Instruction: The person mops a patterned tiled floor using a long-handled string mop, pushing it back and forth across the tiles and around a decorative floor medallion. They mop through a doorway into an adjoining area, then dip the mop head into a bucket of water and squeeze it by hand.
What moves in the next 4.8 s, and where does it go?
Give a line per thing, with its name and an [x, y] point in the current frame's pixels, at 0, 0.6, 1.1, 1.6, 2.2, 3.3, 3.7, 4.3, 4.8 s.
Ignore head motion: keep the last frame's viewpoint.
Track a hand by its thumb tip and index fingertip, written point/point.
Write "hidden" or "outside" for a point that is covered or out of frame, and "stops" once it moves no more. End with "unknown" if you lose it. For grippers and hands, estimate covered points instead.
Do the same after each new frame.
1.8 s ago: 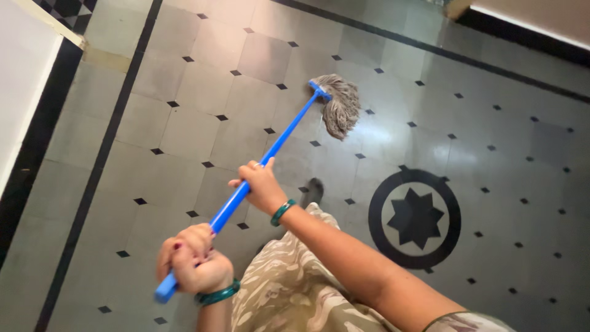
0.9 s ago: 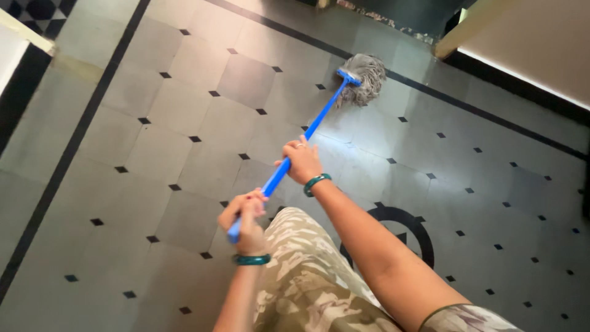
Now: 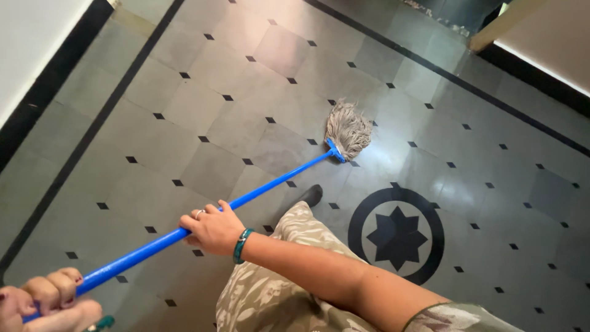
blue-handled string mop: [240, 202] [343, 121] [391, 114] [290, 178] [275, 193] [371, 132] [356, 207] [367, 215] [316, 122]
left hand: [16, 292]/[37, 308] [251, 151]/[253, 151] [342, 139]/[348, 142] [131, 198]/[137, 210] [88, 198]/[91, 211] [327, 47]/[321, 60] [347, 122]/[349, 126] [395, 143]/[375, 147] [211, 7]/[204, 27]
right hand: [188, 243]/[189, 228] [318, 149]/[314, 143] [367, 141]/[368, 132] [236, 205]/[242, 186] [232, 208]/[229, 202] [354, 150]/[364, 136] [343, 215]/[355, 207] [360, 214]/[363, 217] [290, 119]/[284, 114]

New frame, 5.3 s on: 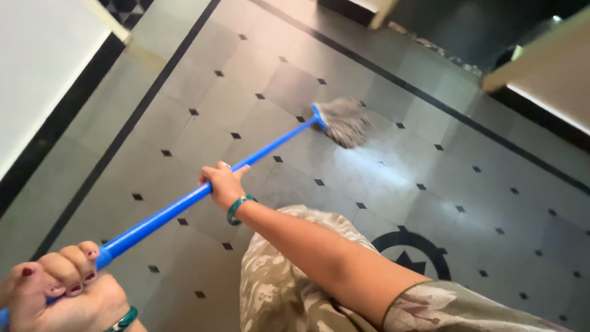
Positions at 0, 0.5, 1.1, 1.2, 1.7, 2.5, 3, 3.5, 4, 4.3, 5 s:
blue-handled string mop: [242, 165] [226, 144] [264, 65] [277, 50] [282, 68] [272, 177] [348, 95] [376, 75] [305, 123] [295, 146] [404, 100]
left hand: [34, 271]/[56, 295] [31, 281]/[68, 296] [179, 125]/[190, 140] [214, 104]/[220, 115] [213, 123]/[216, 135] [103, 268]/[117, 287] [274, 124]/[279, 126] [332, 89]/[335, 100] [171, 112]/[167, 135] [152, 150]/[154, 175] [330, 112]/[334, 113]
right hand: [208, 185]/[202, 184] [188, 187]/[191, 177] [251, 106]/[253, 100] [264, 90]/[267, 83] [273, 113]/[268, 100] [237, 210]/[240, 198] [327, 125]/[325, 116] [339, 108]/[340, 101] [216, 139]/[232, 129] [211, 174]/[215, 159] [352, 125]/[356, 120]

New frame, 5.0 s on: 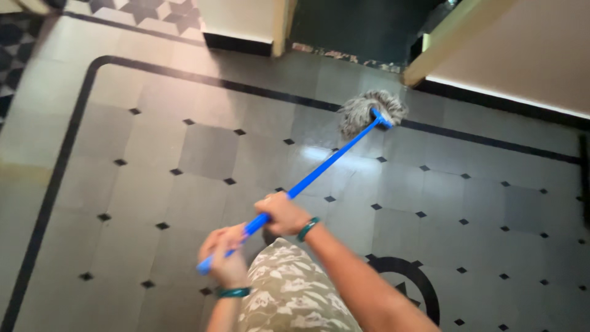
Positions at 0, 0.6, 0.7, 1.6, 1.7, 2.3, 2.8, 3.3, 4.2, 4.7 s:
blue-handled string mop: [309, 179] [364, 157] [361, 165] [324, 288] [344, 303] outside [304, 304] outside outside outside
left hand: [224, 234]/[231, 230] [304, 197]/[308, 207] [269, 217]/[275, 236] [215, 194]/[218, 195] [263, 199]/[263, 201] [357, 278]/[341, 288] [279, 185]/[245, 194] [335, 210]/[310, 211] outside outside
right hand: [262, 224]/[264, 217] [324, 185]/[329, 179] [324, 183]/[329, 177] [302, 282]/[312, 269] [326, 295]/[337, 283] outside [287, 282]/[295, 280] [288, 297]/[306, 285] outside outside

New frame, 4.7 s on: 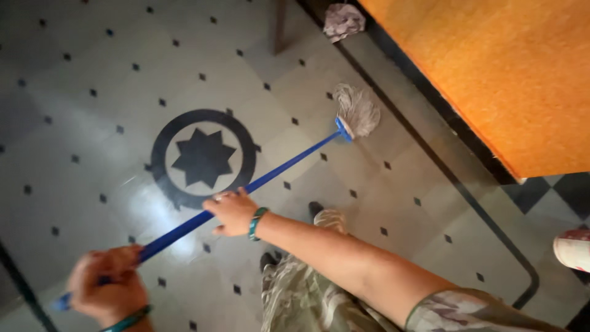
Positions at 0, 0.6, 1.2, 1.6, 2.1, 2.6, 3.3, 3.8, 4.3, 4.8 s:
blue-handled string mop: [253, 186] [191, 244] [300, 158] [352, 148] [255, 181] [163, 290] [206, 236] [339, 125] [273, 139] [116, 266]
left hand: [91, 261]/[109, 272] outside [207, 177]/[217, 186] [298, 167]/[301, 179] [94, 213]/[110, 237] outside outside/[66, 328] [302, 158]/[305, 162] [189, 168]/[202, 181] outside
right hand: [215, 232]/[209, 208] outside/[72, 316] [251, 185]/[249, 177] [322, 173]/[320, 164] [230, 190]/[215, 185] outside [166, 282]/[152, 277] [319, 154]/[318, 148] [248, 150]/[251, 148] [138, 286]/[130, 294]

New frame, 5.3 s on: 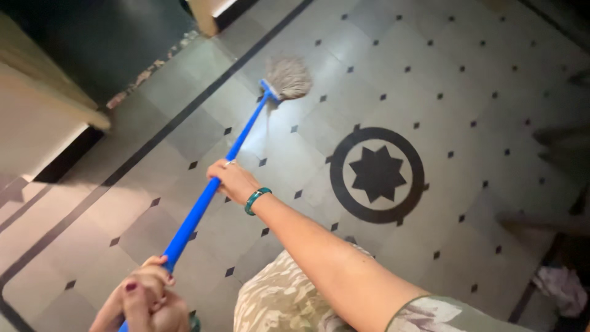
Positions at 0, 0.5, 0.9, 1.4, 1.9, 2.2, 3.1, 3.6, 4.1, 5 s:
blue-handled string mop: [230, 157] [227, 174] [287, 127] [364, 90] [435, 85] [465, 105] [408, 215] [357, 241] outside outside
left hand: [132, 286]/[156, 304] outside/[113, 327] [177, 231]/[201, 236] [304, 71]/[314, 94] [398, 14]/[399, 31] [449, 26]/[442, 45] [386, 113]/[382, 122] [295, 108]/[285, 123] [411, 260]/[404, 271] [458, 320]/[436, 327]
right hand: [213, 190]/[210, 181] [214, 211]/[202, 210] [268, 158]/[256, 155] [347, 108]/[335, 98] [411, 103]/[404, 88] [437, 122]/[436, 111] [382, 211]/[389, 197] [326, 216]/[330, 206] [416, 326]/[420, 313] [434, 316]/[442, 324]

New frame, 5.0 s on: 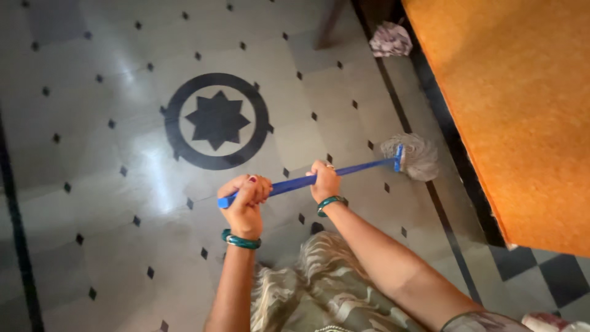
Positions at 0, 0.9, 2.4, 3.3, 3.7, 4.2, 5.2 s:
blue-handled string mop: [332, 173] [68, 270] [343, 212] outside outside outside [360, 207]
left hand: [251, 182]/[248, 203] outside [262, 248]/[269, 269] outside outside outside [288, 233]/[296, 235]
right hand: [307, 171]/[313, 170] [95, 274]/[92, 271] [327, 208]/[327, 201] outside outside outside [346, 203]/[346, 196]

